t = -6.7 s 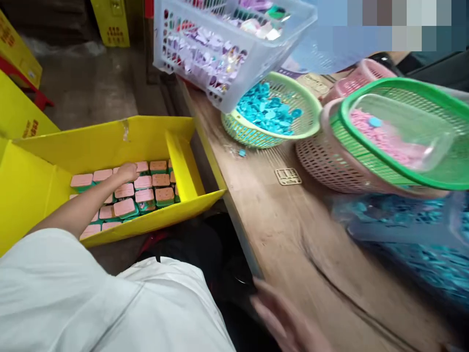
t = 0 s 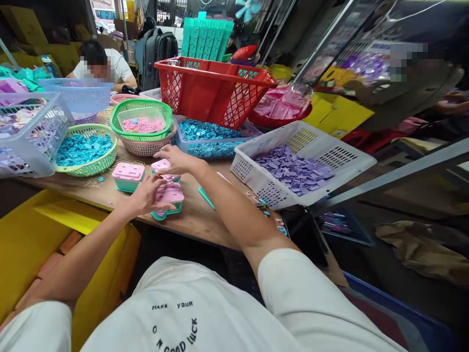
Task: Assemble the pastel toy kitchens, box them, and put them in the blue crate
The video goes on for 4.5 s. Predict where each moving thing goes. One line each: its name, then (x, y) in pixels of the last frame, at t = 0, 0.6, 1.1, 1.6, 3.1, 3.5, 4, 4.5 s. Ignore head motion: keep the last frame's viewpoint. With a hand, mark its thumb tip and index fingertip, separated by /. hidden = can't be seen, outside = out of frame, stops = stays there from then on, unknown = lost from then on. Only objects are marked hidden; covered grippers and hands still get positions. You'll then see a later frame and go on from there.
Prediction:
pink and teal toy kitchen: (128, 176) (136, 178) (150, 176) hidden (148, 156) stops
pink and teal toy kitchen: (168, 199) (166, 199) (166, 199) (166, 199) (169, 196) (177, 205) (223, 176) (223, 174)
pink and teal toy kitchen: (163, 170) (182, 176) (187, 165) (175, 164) (173, 164) (168, 170) (171, 162) (171, 162)
pink and teal toy kitchen: (210, 194) (210, 194) (210, 194) (210, 194) (210, 194) (210, 194) (192, 171) (196, 167)
left hand: (169, 203)/(165, 183) (140, 171)/(133, 163) (150, 180)/(155, 162) unknown
right hand: (161, 174)/(156, 160) (181, 180)/(170, 163) (183, 173)/(183, 155) (175, 173)/(177, 152) (176, 191)/(180, 162) (193, 212)/(186, 190) (232, 183)/(227, 164) (272, 149)/(261, 142)

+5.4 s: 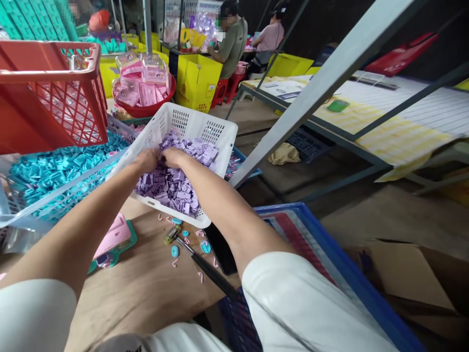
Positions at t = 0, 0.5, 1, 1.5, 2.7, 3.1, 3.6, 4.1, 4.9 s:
handful of purple plastic panels: (158, 158) (159, 152) (158, 156) (156, 150) hidden (86, 281) (15, 313) (29, 277) (34, 310)
small purple plastic panel: hidden hidden hidden hidden (128, 218) (113, 226) (116, 231) stops
small purple plastic panel: hidden hidden hidden hidden hidden hidden (43, 300) (65, 253) (64, 259)
left hand: (159, 162)/(158, 164) (160, 138)/(164, 150) (160, 148)/(162, 152) (155, 143)/(157, 146) (115, 264)/(121, 247) (83, 277)/(87, 277) (21, 306)/(22, 301) (31, 282)/(44, 272) (33, 319)/(38, 302)
right hand: (165, 164)/(161, 161) (162, 146)/(161, 152) (172, 167)/(169, 167) (166, 149)/(159, 152) (110, 224)/(107, 227) (90, 254)/(86, 243) (24, 321)/(38, 308) (59, 254)/(60, 256) outside

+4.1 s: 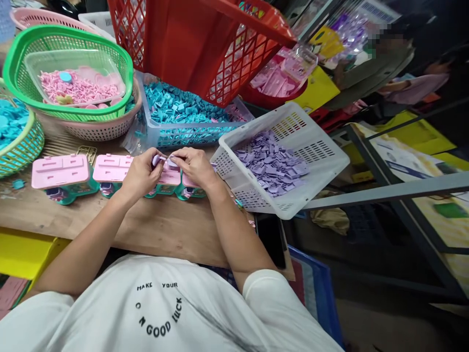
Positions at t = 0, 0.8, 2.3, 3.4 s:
handful of purple plastic panels: (158, 160) (154, 182) hidden hidden
small purple plastic panel: hidden (165, 181) (134, 162) hidden
left hand: (160, 164)/(164, 163) (153, 187)/(157, 180) (128, 162)/(116, 159) (39, 161)/(49, 157)
right hand: (169, 159)/(166, 161) (152, 183)/(147, 172) (122, 155)/(122, 158) (41, 157)/(61, 161)

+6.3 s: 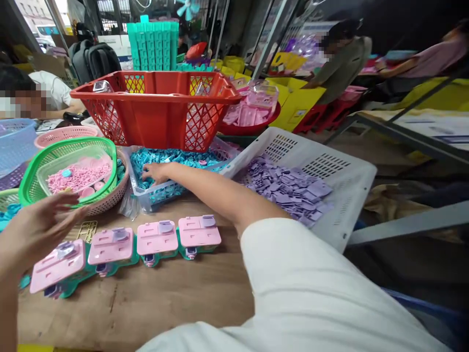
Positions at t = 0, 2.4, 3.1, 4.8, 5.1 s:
handful of blue plastic parts: hidden (129, 146) (146, 148) (133, 140) (135, 142)
right hand: (157, 187)/(146, 181) (146, 160)/(141, 158) (159, 165)/(157, 156) unknown

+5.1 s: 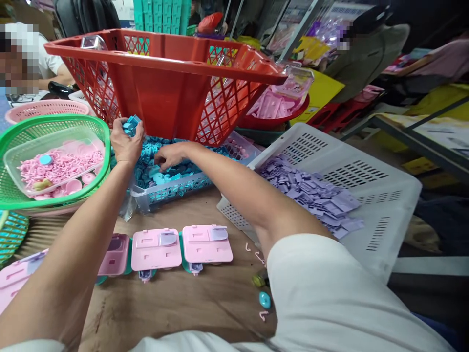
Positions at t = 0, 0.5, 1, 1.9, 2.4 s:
handful of blue plastic parts: (131, 125) (134, 124) (181, 292) (180, 307) (173, 310)
small blue plastic panel: hidden (179, 129) (242, 303) (232, 320) (201, 228)
left hand: (138, 122)/(129, 122) (144, 120)/(136, 122) (185, 336)/(201, 309) (193, 339)/(204, 320) (201, 238)/(194, 225)
right hand: (160, 172)/(154, 170) (179, 136)/(180, 142) (243, 314)/(253, 329) (234, 327)/(229, 305) (203, 230)/(201, 225)

